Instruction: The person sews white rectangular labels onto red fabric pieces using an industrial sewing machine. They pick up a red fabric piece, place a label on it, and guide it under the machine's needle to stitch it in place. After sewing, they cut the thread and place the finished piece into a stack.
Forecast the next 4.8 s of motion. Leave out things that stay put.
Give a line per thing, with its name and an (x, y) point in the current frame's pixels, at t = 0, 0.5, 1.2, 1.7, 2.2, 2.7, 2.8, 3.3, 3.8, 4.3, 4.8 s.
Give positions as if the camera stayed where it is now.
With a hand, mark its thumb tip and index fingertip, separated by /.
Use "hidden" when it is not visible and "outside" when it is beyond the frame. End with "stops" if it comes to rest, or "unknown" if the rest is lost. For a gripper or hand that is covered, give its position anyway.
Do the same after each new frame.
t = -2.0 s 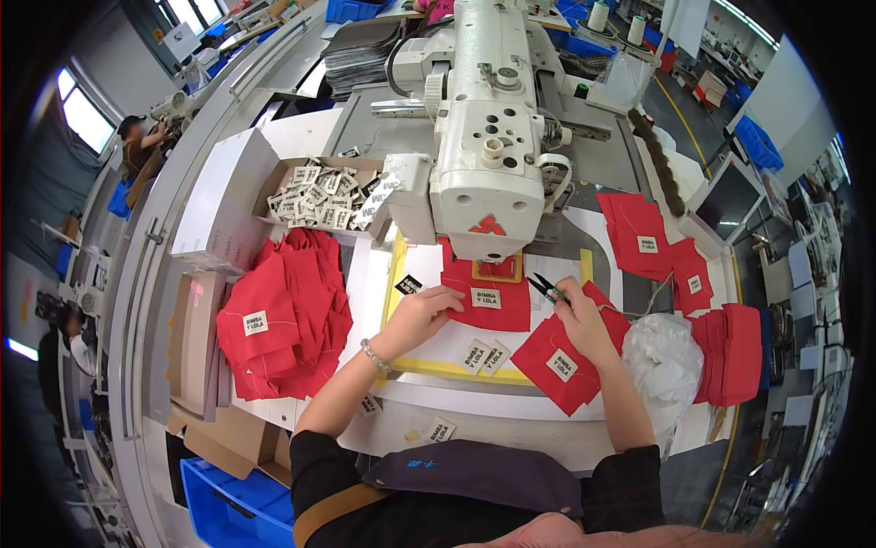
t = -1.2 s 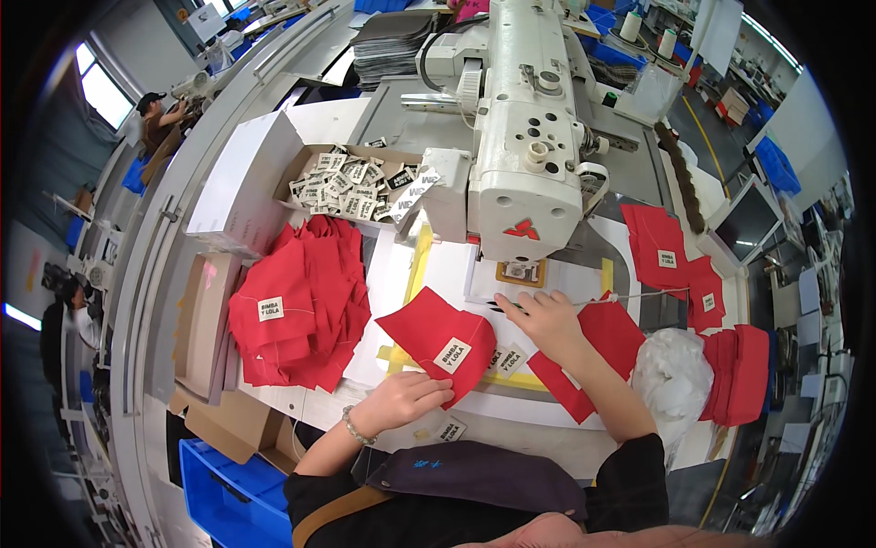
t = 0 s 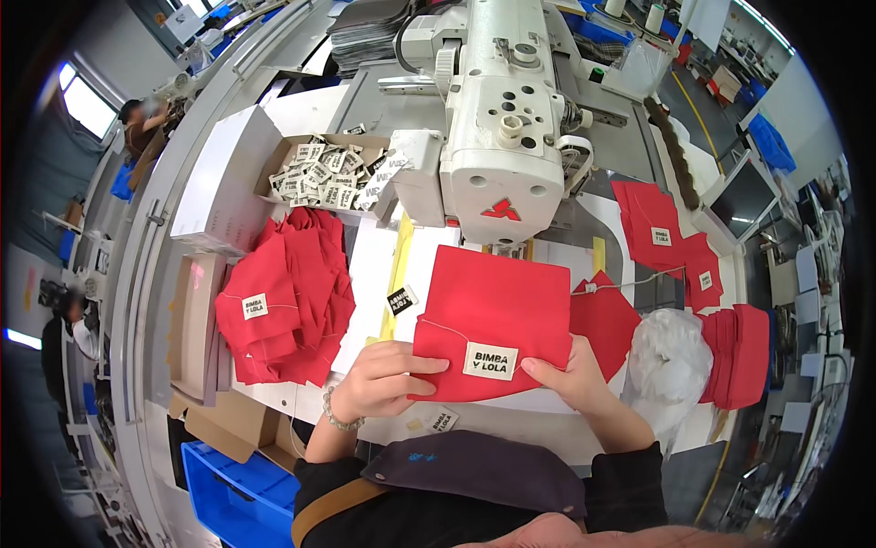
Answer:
red fabric piece with sewn label: (494, 322) (497, 324) (523, 332) (605, 325) stops
left hand: (423, 386)/(424, 388) (428, 382)/(430, 383) (449, 385)/(454, 384) (392, 328)/(399, 303) (400, 316)/(405, 289) (448, 364)/(456, 353) (450, 398)/(460, 388) (442, 430)/(453, 425) (501, 358)/(514, 343) (529, 361)/(537, 349) (531, 364)/(546, 342)
right hand: (524, 363)/(514, 341) (529, 357)/(523, 333) (544, 363)/(545, 339) (621, 348)/(657, 303) (683, 361)/(691, 350) (659, 418)/(674, 389) (655, 417)/(676, 380) (665, 391)/(667, 378) (667, 393)/(671, 389) (557, 366)/(559, 367) (555, 360)/(559, 365)

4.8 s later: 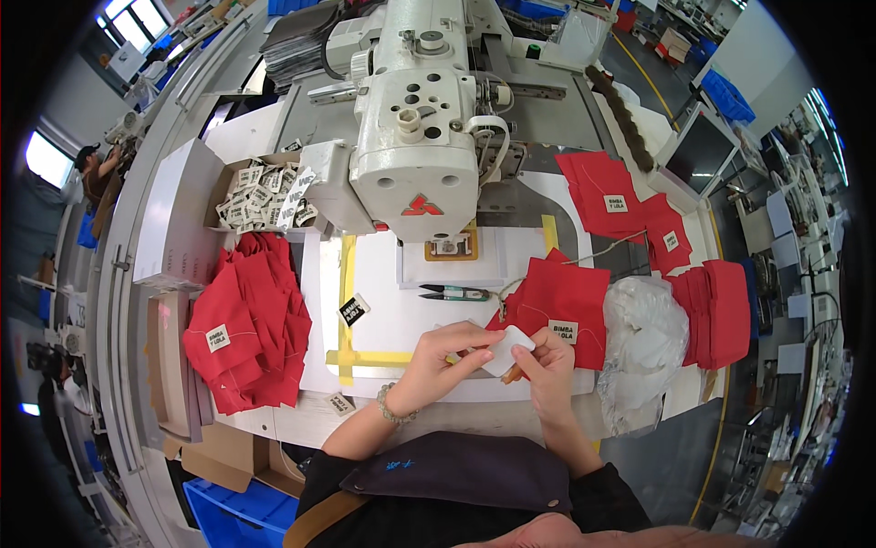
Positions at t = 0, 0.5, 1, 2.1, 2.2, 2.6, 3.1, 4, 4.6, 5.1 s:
white backing patch: (508, 351) (502, 353) (503, 349) (460, 309) (459, 307) (459, 315) (456, 287) (454, 262) (454, 260) (451, 252)
left hand: (489, 356)/(502, 332) (485, 354)/(500, 327) (491, 360)/(504, 336) (448, 307)/(446, 303) (445, 302)/(441, 299) (453, 323)/(456, 317) (445, 299)/(449, 292) (454, 328)/(456, 265) (451, 319)/(449, 260) (462, 308)/(448, 246)
right hand: (515, 348)/(522, 353) (512, 352)/(514, 354) (512, 353)/(515, 355) (658, 352)/(662, 351) (676, 341)/(681, 339) (507, 336)/(511, 318) (478, 290)/(473, 285) (467, 292)/(472, 262) stops

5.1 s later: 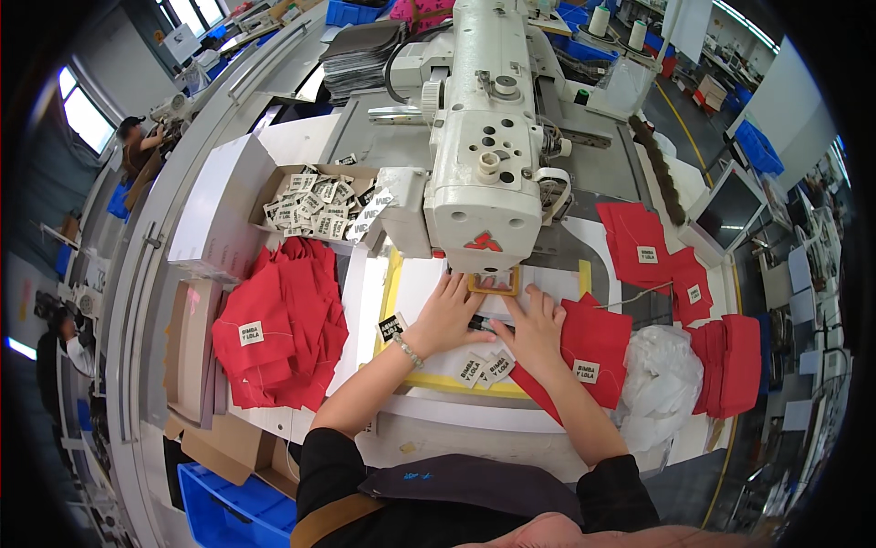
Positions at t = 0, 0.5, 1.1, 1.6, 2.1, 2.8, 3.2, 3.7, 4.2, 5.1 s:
red fabric piece: hidden hidden (747, 347) (740, 352) (742, 357) (566, 276) (560, 273) (558, 283) (558, 291) (555, 299)
left hand: (494, 339)/(488, 279) (482, 344)/(477, 290) (418, 373)/(407, 381) (470, 390)/(457, 390) (488, 398)/(462, 387) (495, 330)/(525, 310) (532, 311)/(547, 301) (516, 324)/(528, 315) (502, 327)/(515, 316) (494, 332)/(508, 321)
right hand: (495, 324)/(505, 292) (501, 344)/(500, 317) (728, 372)/(734, 363) (731, 393)/(732, 391) (730, 349)/(737, 348) (549, 303)/(553, 298) (549, 305)/(552, 294) (582, 329)/(584, 321) (581, 335)/(583, 329) (575, 358)/(573, 342)

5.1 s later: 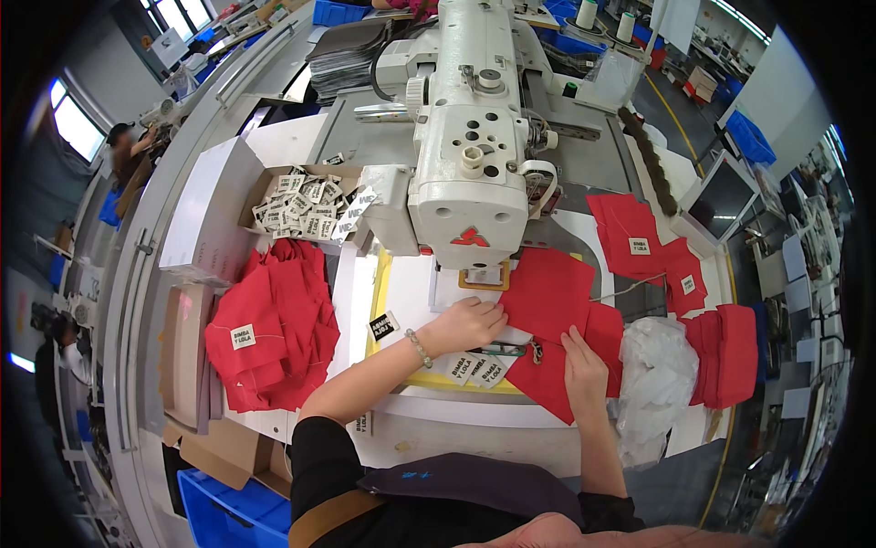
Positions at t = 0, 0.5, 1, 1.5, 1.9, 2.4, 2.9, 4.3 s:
red fabric piece: (547, 293) (511, 278) (484, 279) stops
left hand: (487, 328)/(500, 317) (455, 316)/(468, 302) (441, 310)/(443, 292) (441, 315)/(436, 302) (440, 314)/(436, 304) (435, 315)/(437, 301) (436, 314)/(436, 299) (431, 318)/(446, 299)
right hand: (569, 352)/(566, 336) (548, 322)/(540, 299) (523, 313)/(515, 297) (524, 315)/(516, 299) (540, 312)/(530, 302) (546, 315)/(530, 306) (544, 318)/(529, 309) (533, 318)/(522, 296)

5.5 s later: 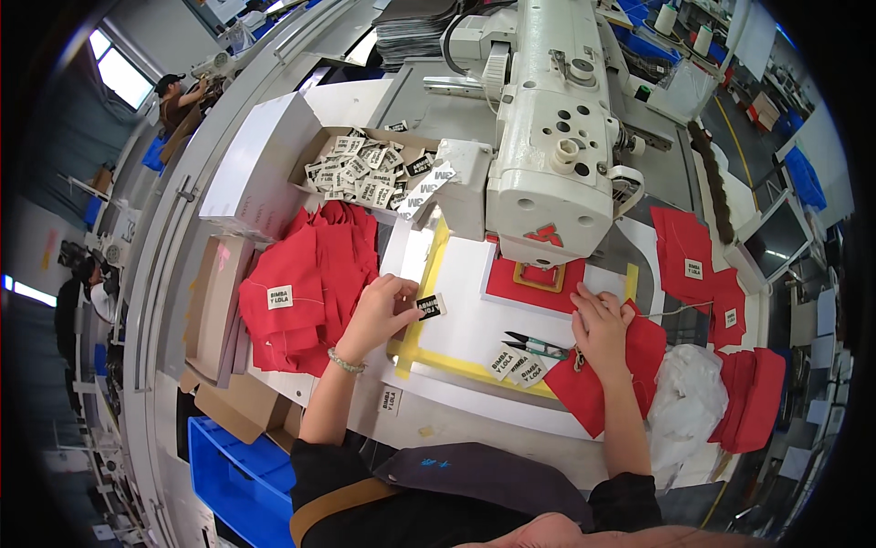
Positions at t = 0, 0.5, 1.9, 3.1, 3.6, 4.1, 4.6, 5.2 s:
black and white brand label: (430, 306) (445, 313) (529, 289) (536, 273) (537, 274) (540, 273) (542, 273) (530, 273)
left hand: (415, 311)/(414, 292) (442, 320)/(438, 313) (508, 302)/(514, 295) (518, 305)/(524, 277) (522, 308)/(525, 271) (527, 322)/(531, 278) (529, 321)/(532, 278) (513, 306)/(512, 259)
right hand: (578, 316)/(576, 299) (549, 333)/(552, 312) (540, 305)/(541, 297) (546, 288)/(544, 280) (547, 291)/(545, 282) (549, 309)/(547, 292) (542, 310)/(542, 286) (537, 304)/(536, 279)

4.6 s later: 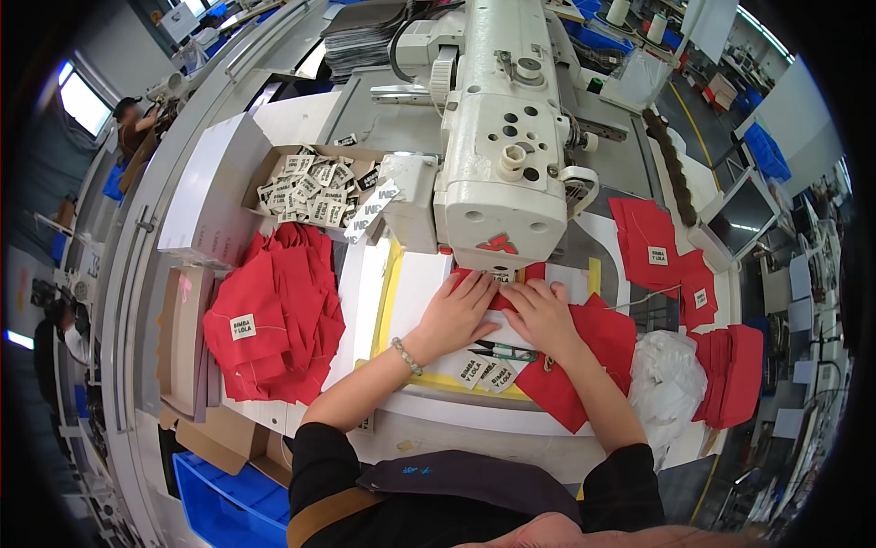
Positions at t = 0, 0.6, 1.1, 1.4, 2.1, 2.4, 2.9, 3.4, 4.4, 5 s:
black and white brand label: (502, 277) (491, 278) (496, 279) (496, 279) (495, 280) (495, 280) (495, 281) (495, 280) hidden (476, 275)
red fabric piece: (500, 288) (490, 288) (492, 288) (497, 288) (493, 288) (493, 288) (492, 288) (495, 290) (493, 282) (472, 285)
left hand: (495, 326)/(494, 283) (477, 312)/(471, 265) (479, 309)/(465, 265) (479, 308)/(464, 265) (481, 309)/(468, 266) (482, 308)/(469, 267) (482, 310)/(467, 269) (479, 309)/(468, 268) (473, 290)/(464, 262) (450, 291)/(445, 261)
right hand: (507, 313)/(504, 289) (501, 308)/(498, 283) (511, 307)/(508, 288) (527, 307)/(525, 295) (510, 305)/(499, 285) (512, 304)/(500, 284) (510, 302)/(498, 286) (510, 305)/(498, 286) (514, 291)/(504, 272) (505, 307)/(490, 290)

